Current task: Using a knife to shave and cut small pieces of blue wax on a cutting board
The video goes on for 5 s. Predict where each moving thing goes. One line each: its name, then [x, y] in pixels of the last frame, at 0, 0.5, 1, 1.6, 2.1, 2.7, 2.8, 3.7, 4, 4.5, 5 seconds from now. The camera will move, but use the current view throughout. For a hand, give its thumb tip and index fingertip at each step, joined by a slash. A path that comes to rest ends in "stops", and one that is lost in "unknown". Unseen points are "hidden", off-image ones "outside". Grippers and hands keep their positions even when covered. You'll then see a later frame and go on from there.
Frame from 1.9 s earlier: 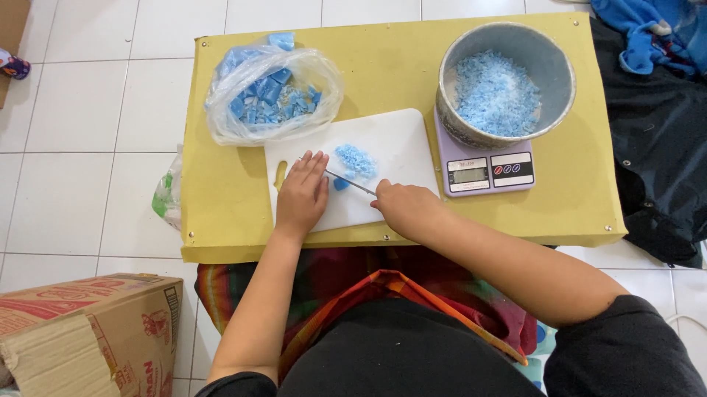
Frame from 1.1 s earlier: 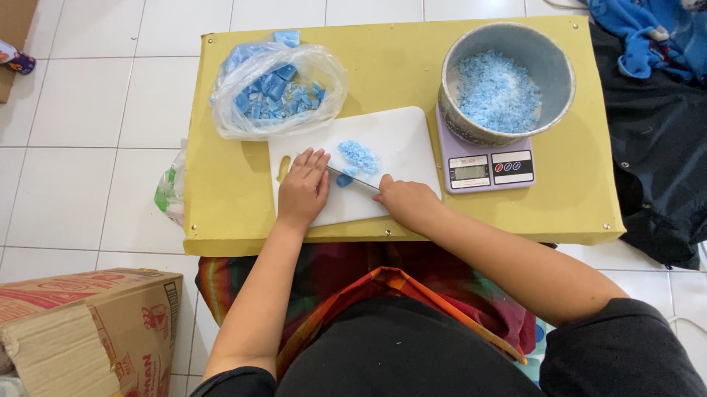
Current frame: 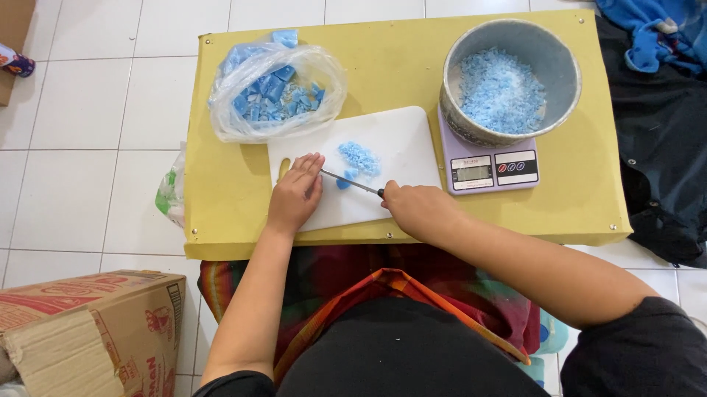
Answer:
kitchen knife with red and black handle: [367, 187] [364, 186] [360, 173] [361, 147] [359, 164] [370, 193] [372, 193] [372, 187] stops
left hand: [320, 177]/[325, 158] [315, 180]/[321, 160] [310, 168]/[317, 144] [311, 146]/[321, 117] [311, 162]/[320, 134] [315, 176]/[331, 151] [322, 182]/[335, 152] [325, 183]/[333, 151] [325, 181]/[334, 150] [324, 186]/[335, 156] [324, 187]/[334, 157]
right hand: [394, 207]/[401, 204] [386, 199]/[396, 197] [374, 185]/[388, 182] [372, 158]/[386, 157] [371, 175]/[384, 175] [387, 208]/[400, 210] [390, 210]/[402, 211] [388, 201]/[401, 198] [386, 202]/[403, 202] [393, 201]/[404, 199] [389, 197]/[400, 196]

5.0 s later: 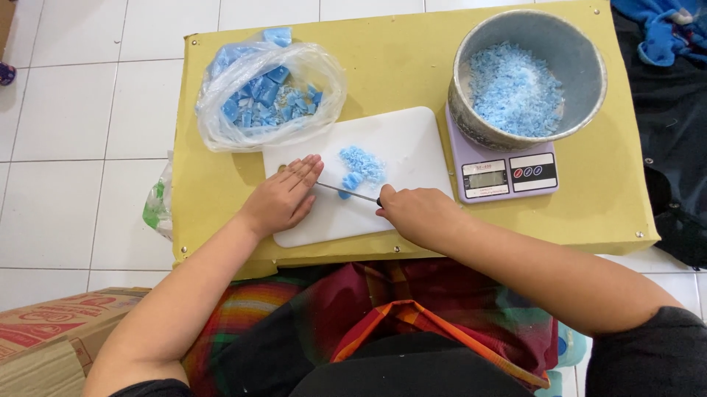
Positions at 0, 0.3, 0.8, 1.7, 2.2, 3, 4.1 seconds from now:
kitchen knife with red and black handle: [366, 197] [368, 200] [368, 202] [375, 186] [388, 178] [372, 185] [371, 191]
left hand: [316, 199]/[325, 167] [316, 198]/[327, 167] [316, 202]/[325, 170] [333, 199]/[343, 169] [354, 188]/[349, 175] [347, 187]/[343, 170] [319, 179]/[327, 152]
right hand: [386, 209]/[397, 208] [385, 212]/[399, 209] [386, 215]/[402, 211] [389, 198]/[407, 203] [402, 207]/[411, 220] [391, 215]/[402, 211] [392, 212]/[406, 215]

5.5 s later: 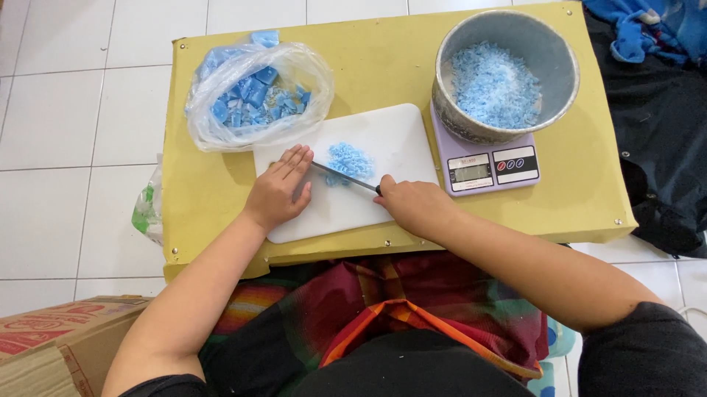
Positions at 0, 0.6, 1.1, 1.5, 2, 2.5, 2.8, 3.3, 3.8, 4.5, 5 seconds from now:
kitchen knife with red and black handle: [363, 184] [359, 191] [363, 179] [362, 178] [363, 184] [385, 167] [377, 183] [371, 186] [367, 185] stops
left hand: [310, 183]/[313, 154] [308, 182]/[312, 154] [309, 183]/[311, 155] [309, 181]/[311, 154] [308, 181]/[314, 153] [352, 180]/[348, 176] [327, 161]/[324, 153] [332, 178]/[333, 176] [311, 173]/[327, 149] [308, 179]/[321, 152] [307, 177]/[321, 150]
right hand: [382, 199]/[396, 198] [377, 206]/[390, 206] [384, 193]/[395, 190] [379, 191]/[395, 188] [379, 198]/[394, 196] [396, 183]/[409, 193] [393, 204]/[402, 208] [393, 205]/[403, 206] [391, 201]/[401, 201] [391, 192]/[400, 194] [383, 194]/[398, 195]

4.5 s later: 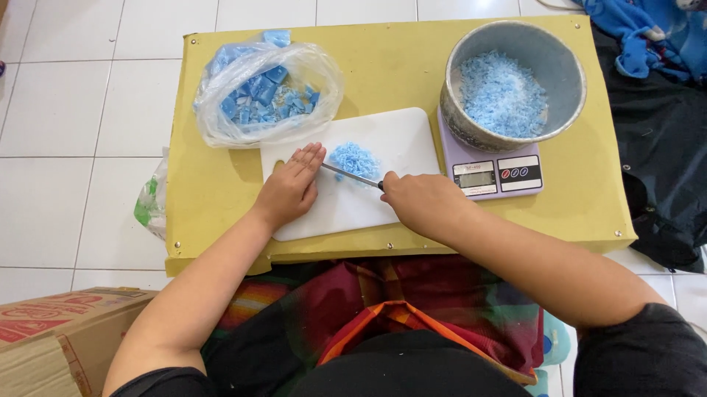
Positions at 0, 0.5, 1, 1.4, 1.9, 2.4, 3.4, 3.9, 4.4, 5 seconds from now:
kitchen knife with red and black handle: [368, 181] [369, 183] [371, 180] [374, 170] [369, 166] [365, 168] [368, 179] stops
left hand: [312, 179]/[327, 154] [312, 178]/[327, 151] [308, 177]/[324, 152] [313, 197]/[323, 172] [320, 197]/[323, 168] [313, 196]/[317, 170] [318, 204]/[321, 178] [318, 203]/[322, 176] stops
right hand: [397, 196]/[405, 198] [388, 197]/[402, 199] [391, 193]/[404, 188] [396, 172]/[401, 163] [391, 165]/[397, 158] [389, 169]/[390, 158] [385, 181]/[393, 176] [384, 178]/[396, 174] [383, 174]/[396, 173] [381, 183]/[398, 182]

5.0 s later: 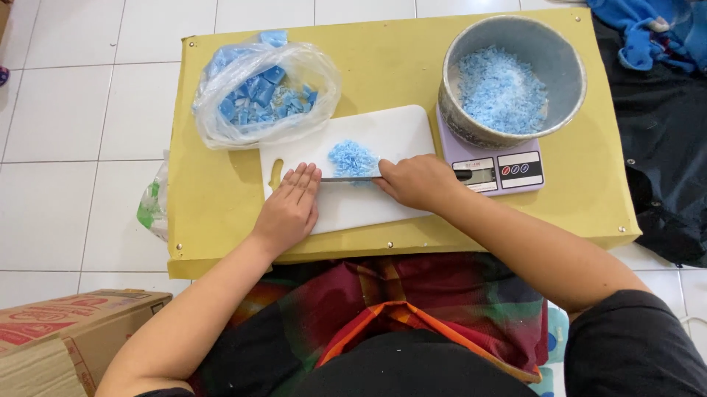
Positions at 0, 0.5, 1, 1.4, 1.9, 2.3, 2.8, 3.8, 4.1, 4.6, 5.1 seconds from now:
kitchen knife with red and black handle: [370, 178] [376, 152] [371, 162] [370, 166] [369, 163] [369, 157] [395, 145] [380, 177] [377, 176] [369, 182] [367, 188]
left hand: [313, 200]/[321, 173] [327, 163]/[332, 137] [327, 169]/[330, 139] [323, 168]/[329, 140] [324, 169]/[328, 139] [322, 165]/[325, 139] [315, 155]/[327, 132] [312, 162]/[335, 138] [312, 161]/[334, 137] [310, 164]/[332, 140] [308, 166]/[331, 139]
right hand: [382, 181]/[399, 180] [391, 158]/[408, 158] [386, 168]/[401, 173] [386, 175]/[399, 181] [383, 169]/[397, 174] [380, 163]/[396, 166] [419, 164]/[425, 165] [400, 197]/[406, 197] [399, 194]/[409, 198] [389, 208]/[399, 209] [390, 219]/[395, 216]

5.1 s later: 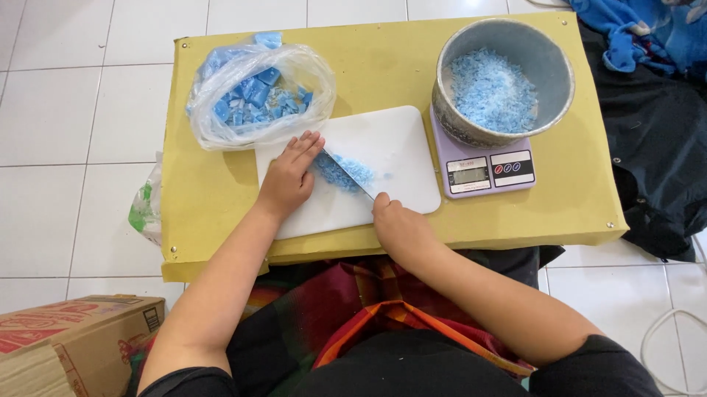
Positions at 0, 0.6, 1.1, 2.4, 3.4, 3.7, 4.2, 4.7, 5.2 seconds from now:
kitchen knife with red and black handle: [361, 189] [368, 176] [375, 172] [398, 169] [366, 185] [368, 180] [369, 184] [369, 182] [367, 177]
left hand: [302, 168]/[325, 141] [305, 170]/[324, 138] [306, 170]/[325, 139] [304, 165]/[315, 151] [304, 176]/[320, 154] [300, 176]/[317, 153] [301, 177]/[319, 155] [299, 181]/[316, 160] [293, 179]/[310, 153]
right hand: [385, 220]/[390, 216] [393, 194]/[395, 193] [393, 185]/[405, 186] [415, 190]/[429, 195] [385, 201]/[396, 205] [383, 188]/[399, 194] [384, 192]/[399, 197] [388, 191]/[403, 193] [385, 185]/[400, 185]

